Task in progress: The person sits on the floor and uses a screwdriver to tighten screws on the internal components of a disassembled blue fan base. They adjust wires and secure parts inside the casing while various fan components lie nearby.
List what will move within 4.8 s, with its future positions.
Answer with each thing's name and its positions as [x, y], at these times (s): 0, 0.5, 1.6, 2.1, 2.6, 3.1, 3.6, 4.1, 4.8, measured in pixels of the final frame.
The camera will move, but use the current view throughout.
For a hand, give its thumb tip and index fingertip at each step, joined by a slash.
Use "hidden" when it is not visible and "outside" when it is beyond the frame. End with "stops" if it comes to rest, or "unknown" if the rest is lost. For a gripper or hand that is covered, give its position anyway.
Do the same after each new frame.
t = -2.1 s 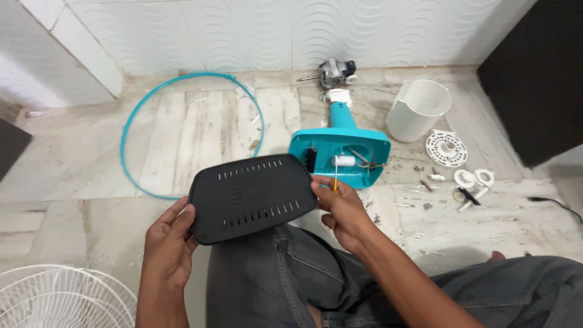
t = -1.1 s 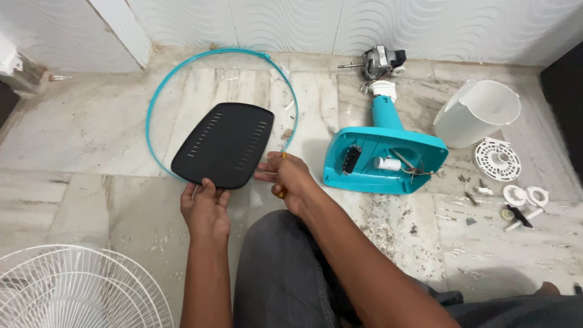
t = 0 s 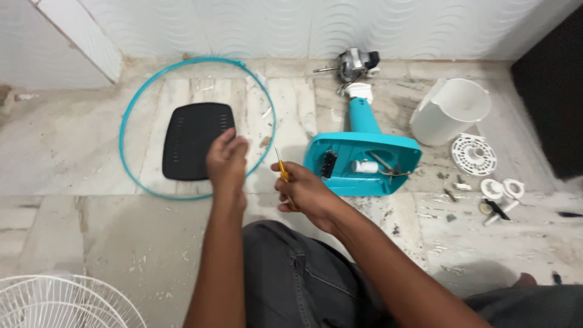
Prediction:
yellow-handled screwdriver: [283, 172] [382, 214] [409, 185] [397, 184] [390, 188] [390, 187] [392, 186] [393, 189] [392, 184]
turquoise fan base: [363, 159] [366, 166] [392, 159] stops
left hand: [245, 142]/[234, 129] [328, 163]/[326, 140] [370, 161]/[368, 145] [366, 159]/[365, 143] [368, 158]/[366, 143] [367, 158]/[367, 144] [365, 160]/[367, 142] stops
right hand: [276, 186]/[271, 172] [386, 233]/[381, 223] [414, 182]/[409, 183] [406, 196]/[399, 194] [395, 198]/[389, 194] [396, 196]/[389, 193] [395, 194]/[389, 193] [394, 197]/[396, 190] [398, 191]/[398, 186]

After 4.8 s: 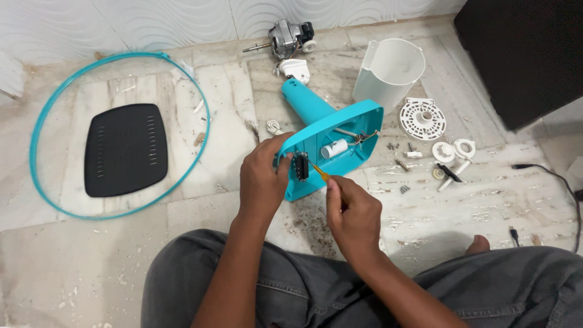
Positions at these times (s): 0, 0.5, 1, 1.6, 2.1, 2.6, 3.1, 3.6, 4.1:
turquoise fan base: [328, 143] [328, 143] [328, 143] [327, 141] [326, 142] [329, 138] [326, 130] stops
left hand: [289, 153]/[292, 134] [288, 153]/[292, 134] [290, 154]/[291, 133] [313, 164]/[287, 139] [312, 165]/[287, 138] [320, 168]/[290, 140] [313, 161]/[291, 139] [294, 152]/[291, 141] [286, 149]/[290, 140]
right hand: [331, 183]/[331, 177] [322, 188]/[323, 177] [327, 186]/[319, 174] [326, 189]/[315, 175] [322, 196]/[322, 205] [327, 193]/[329, 198] [336, 191]/[329, 172] [335, 184]/[333, 174] [333, 184]/[325, 166]

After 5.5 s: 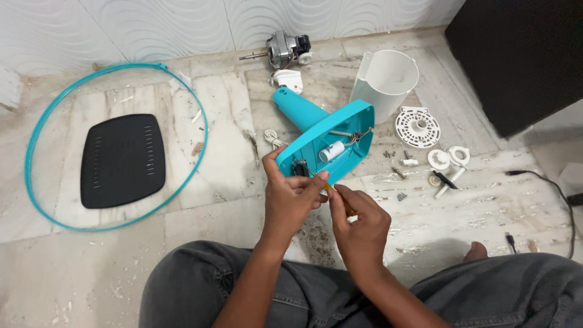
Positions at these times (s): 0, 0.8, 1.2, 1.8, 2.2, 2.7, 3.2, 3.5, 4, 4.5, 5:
yellow-handled screwdriver: [328, 189] [327, 187] [326, 189] [324, 187] [327, 191] [325, 187] [329, 190] [341, 185] [330, 165] stops
left hand: [325, 172]/[290, 152] [320, 173]/[289, 150] [318, 172]/[287, 151] [318, 170]/[287, 150] [317, 173]/[286, 152] [314, 174]/[287, 150] [305, 169]/[287, 149] [294, 168]/[289, 147] [286, 168]/[287, 146] stops
right hand: [334, 193]/[338, 186] [334, 191]/[331, 194] [328, 196]/[331, 185] [329, 192]/[333, 189] [326, 198]/[340, 184] [331, 192]/[333, 184] [328, 196]/[337, 188] [332, 191]/[331, 179] [305, 170]/[309, 169] [305, 167]/[309, 165] [305, 172]/[309, 172]

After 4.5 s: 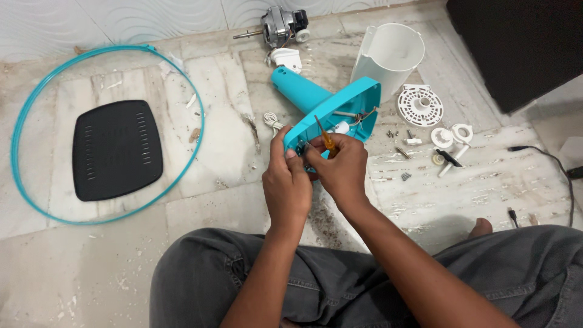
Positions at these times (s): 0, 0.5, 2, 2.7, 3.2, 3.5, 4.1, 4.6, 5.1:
yellow-handled screwdriver: [327, 141] [330, 144] [363, 193] [328, 189] [324, 192] [325, 192] [324, 190] stops
turquoise fan base: [331, 118] [330, 117] [318, 131] [321, 130] [325, 128] stops
left hand: [291, 149]/[290, 127] [290, 148]/[288, 125] [301, 186]/[307, 186] [293, 174]/[297, 164] [285, 171]/[297, 166] [286, 171]/[298, 165] [289, 171]/[297, 165] [314, 174]/[298, 165] [314, 175]/[298, 164]
right hand: [309, 148]/[312, 146] [309, 153]/[313, 154] [360, 206]/[360, 194] [335, 196]/[336, 202] [326, 201]/[329, 200] [327, 201]/[329, 201] [328, 199]/[329, 200] [328, 196]/[328, 193] [323, 196]/[331, 193]

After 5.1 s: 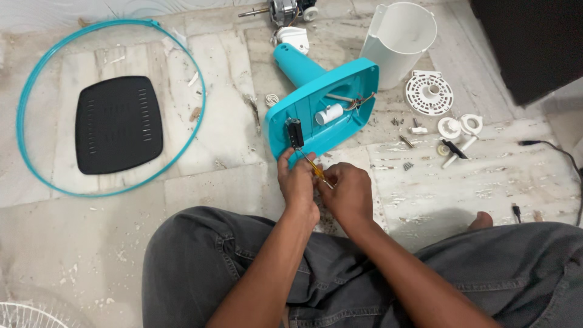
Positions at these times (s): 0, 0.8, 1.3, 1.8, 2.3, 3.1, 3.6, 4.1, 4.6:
turquoise fan base: [322, 108] [319, 108] [315, 107] stops
left hand: [310, 158]/[295, 147] [307, 159]/[291, 147] [301, 160]/[289, 146] [306, 155]/[288, 146] [305, 157]/[288, 146] [302, 160]/[283, 152] [293, 157]/[283, 153] [287, 164]/[273, 149] [304, 155]/[271, 150]
right hand: [317, 180]/[326, 177] [323, 179]/[319, 192] [316, 180]/[319, 182] [314, 174]/[325, 161] [319, 183]/[319, 183] [318, 181]/[313, 185] [314, 175]/[312, 181] [312, 175]/[314, 177] [309, 182]/[316, 169]

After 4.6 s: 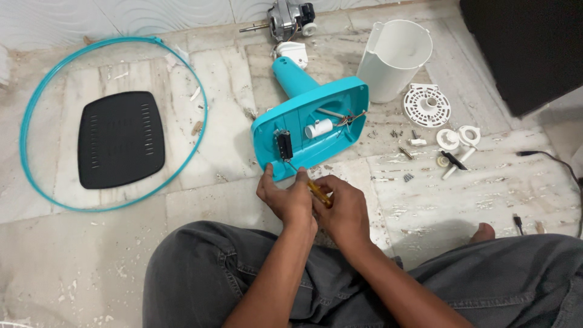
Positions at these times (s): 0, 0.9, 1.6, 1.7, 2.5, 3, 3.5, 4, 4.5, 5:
right hand: [310, 197]/[316, 184] [310, 197]/[318, 195] [312, 198]/[317, 197] [312, 199]/[319, 196] [313, 195]/[319, 193] [319, 193]/[312, 206] [310, 199]/[317, 197] [315, 201]/[310, 207] [309, 201]/[319, 198] [310, 200]/[312, 198]

